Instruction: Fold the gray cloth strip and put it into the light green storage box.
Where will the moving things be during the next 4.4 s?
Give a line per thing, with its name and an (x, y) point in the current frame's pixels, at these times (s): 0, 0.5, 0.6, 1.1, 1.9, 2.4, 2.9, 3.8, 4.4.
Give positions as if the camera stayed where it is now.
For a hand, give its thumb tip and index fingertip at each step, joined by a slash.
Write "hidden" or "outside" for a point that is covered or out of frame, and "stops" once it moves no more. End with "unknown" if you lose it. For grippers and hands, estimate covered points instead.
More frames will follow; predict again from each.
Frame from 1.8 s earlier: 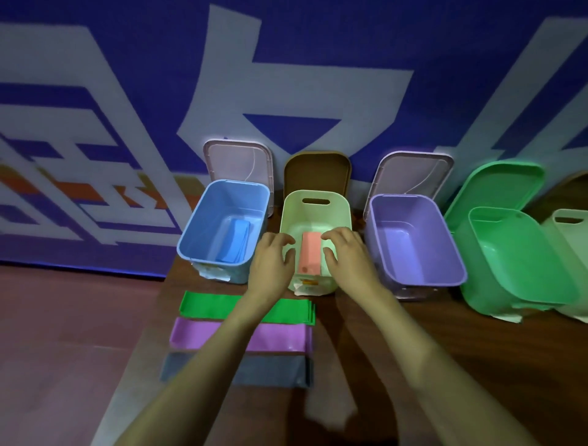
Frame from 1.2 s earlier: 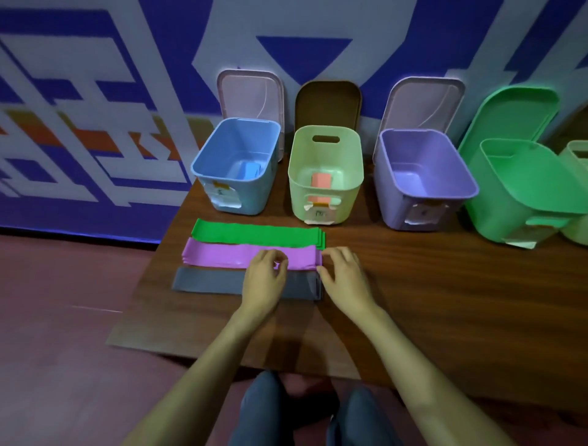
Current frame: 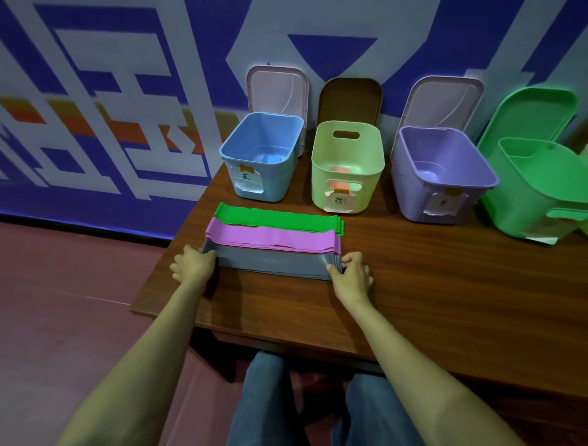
gray cloth strips: (272, 262) (331, 280) (334, 281) (342, 280) (368, 276) (397, 282) (383, 282) (440, 222) (583, 102)
left hand: (211, 254)/(197, 255) (267, 274)/(258, 267) (271, 274)/(261, 268) (308, 255)/(299, 244) (409, 291)/(397, 268) (368, 276)/(378, 271) (351, 277)/(327, 276) (432, 245)/(423, 212) (560, 139)/(536, 147)
right hand: (331, 264)/(343, 261) (396, 279)/(408, 271) (398, 282)/(413, 271) (343, 286)/(337, 277) (414, 286)/(407, 278) (404, 288)/(405, 280) (403, 286)/(404, 280) (433, 212)/(443, 195) (562, 109)/(567, 99)

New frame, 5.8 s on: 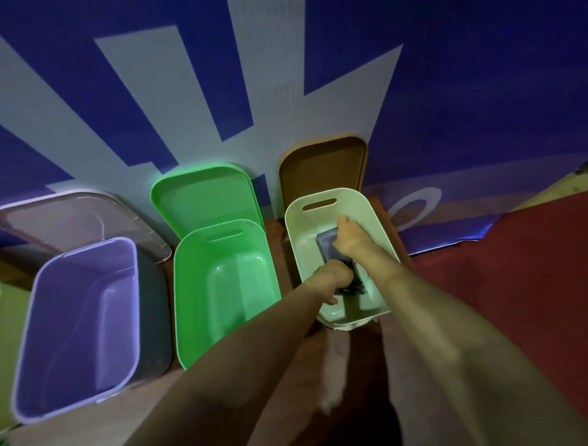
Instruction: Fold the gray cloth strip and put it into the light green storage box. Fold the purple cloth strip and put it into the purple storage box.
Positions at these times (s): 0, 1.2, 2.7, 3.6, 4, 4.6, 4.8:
left hand: (349, 278)/(350, 283) outside outside outside outside outside outside
right hand: (341, 239)/(342, 224) outside outside outside outside outside outside

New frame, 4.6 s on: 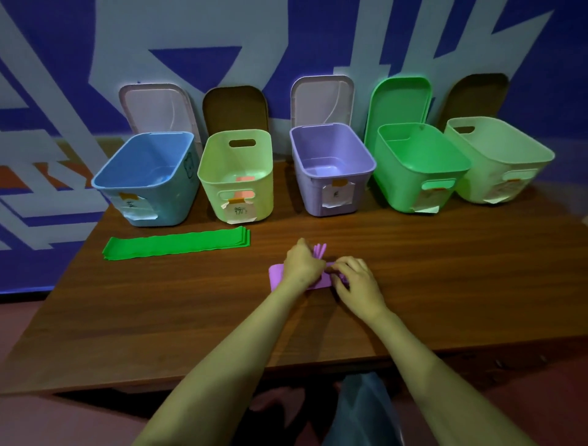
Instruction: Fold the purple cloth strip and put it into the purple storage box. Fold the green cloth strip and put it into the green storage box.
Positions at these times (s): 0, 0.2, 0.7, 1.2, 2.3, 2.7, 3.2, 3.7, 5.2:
purple cloth strips: (312, 280) (321, 275) (309, 274) (312, 274) (324, 125) (331, 113) (323, 167) stops
left hand: (326, 264)/(311, 252) (329, 274)/(317, 262) (277, 268)/(262, 258) (297, 270)/(286, 267) (332, 161)/(321, 157) (330, 133)/(313, 122) (326, 173)/(329, 180) (337, 187)/(329, 192) (129, 258)/(109, 246)
right hand: (335, 276)/(329, 271) (349, 271)/(340, 261) (338, 272)/(339, 273) (333, 262)/(334, 254) (331, 104)/(334, 101) (330, 99)/(334, 102) (321, 162)/(323, 165) (323, 164)/(320, 162) (242, 226)/(264, 225)

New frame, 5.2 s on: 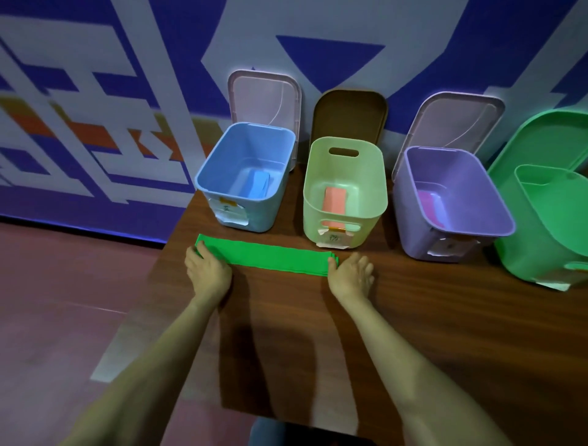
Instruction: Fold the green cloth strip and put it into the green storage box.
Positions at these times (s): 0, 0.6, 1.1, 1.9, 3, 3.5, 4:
green cloth strips: (267, 257) (265, 256) (305, 274) (381, 340) (438, 352) (447, 355) (429, 346)
left hand: (216, 265)/(198, 246) (198, 252)/(177, 245) (237, 267)/(232, 265) (322, 326)/(308, 310) (448, 347)/(439, 325) (442, 344)/(453, 341) (400, 344)/(382, 334)
right hand: (333, 256)/(354, 257) (330, 261)/(344, 253) (374, 274)/(373, 268) (455, 357)/(455, 345) (470, 364)/(469, 359) (492, 379)/(471, 357) (479, 369)/(466, 354)

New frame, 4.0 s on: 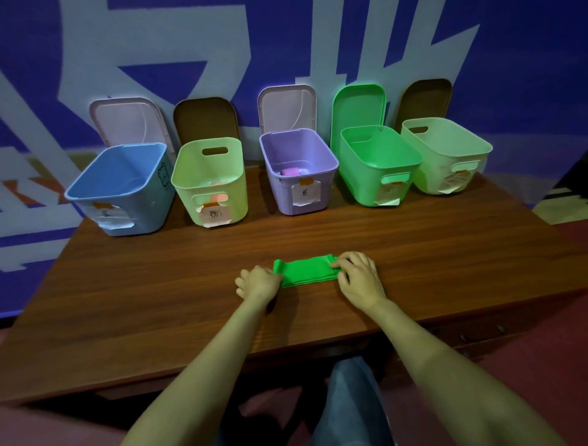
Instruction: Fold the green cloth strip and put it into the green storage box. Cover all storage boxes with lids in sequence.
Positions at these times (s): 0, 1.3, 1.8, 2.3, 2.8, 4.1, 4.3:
green cloth strips: (307, 270) (355, 141) (392, 121) (373, 165) (366, 168) (384, 164) (384, 164)
left hand: (280, 274)/(269, 275) (363, 162)/(356, 156) (392, 143)/(390, 133) (372, 169)/(371, 177) (370, 175)/(367, 186) (401, 123)/(394, 129) (403, 129)/(399, 139)
right hand: (341, 270)/(333, 265) (370, 119)/(366, 117) (390, 109)/(384, 108) (374, 155)/(364, 158) (374, 163)/(364, 161) (450, 91)/(449, 95) (457, 86)/(451, 86)

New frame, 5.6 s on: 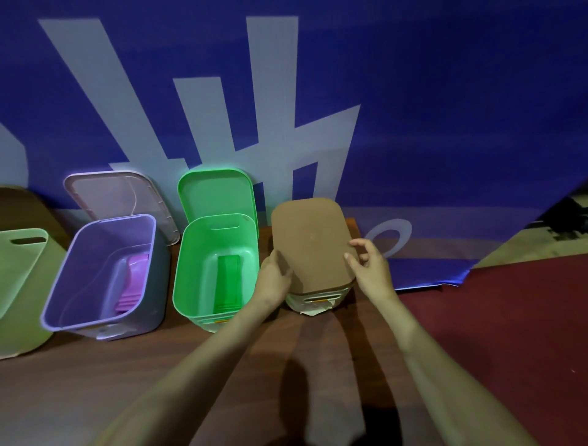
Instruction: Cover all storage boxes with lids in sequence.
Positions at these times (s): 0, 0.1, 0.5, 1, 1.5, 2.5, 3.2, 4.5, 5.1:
brown lid: (312, 245) (314, 245) (314, 246) (315, 249) (323, 249) stops
green lid: (217, 194) (217, 194) (217, 194) (217, 194) (217, 194) (217, 194) (205, 208) (221, 257) (224, 258)
left hand: (288, 271)/(284, 255) (291, 272)/(285, 256) (295, 271)/(282, 256) (290, 223)/(274, 208) (298, 221)/(281, 208) (184, 254)/(187, 245) (155, 223)/(171, 224) (193, 271)/(184, 257) (197, 273)/(185, 256)
right hand: (346, 254)/(348, 244) (348, 256)/(350, 246) (355, 262)/(354, 250) (341, 225)/(335, 207) (323, 212)/(330, 198) (240, 189)/(252, 179) (242, 197)/(237, 191) (250, 256)/(261, 251) (249, 264)/(261, 255)

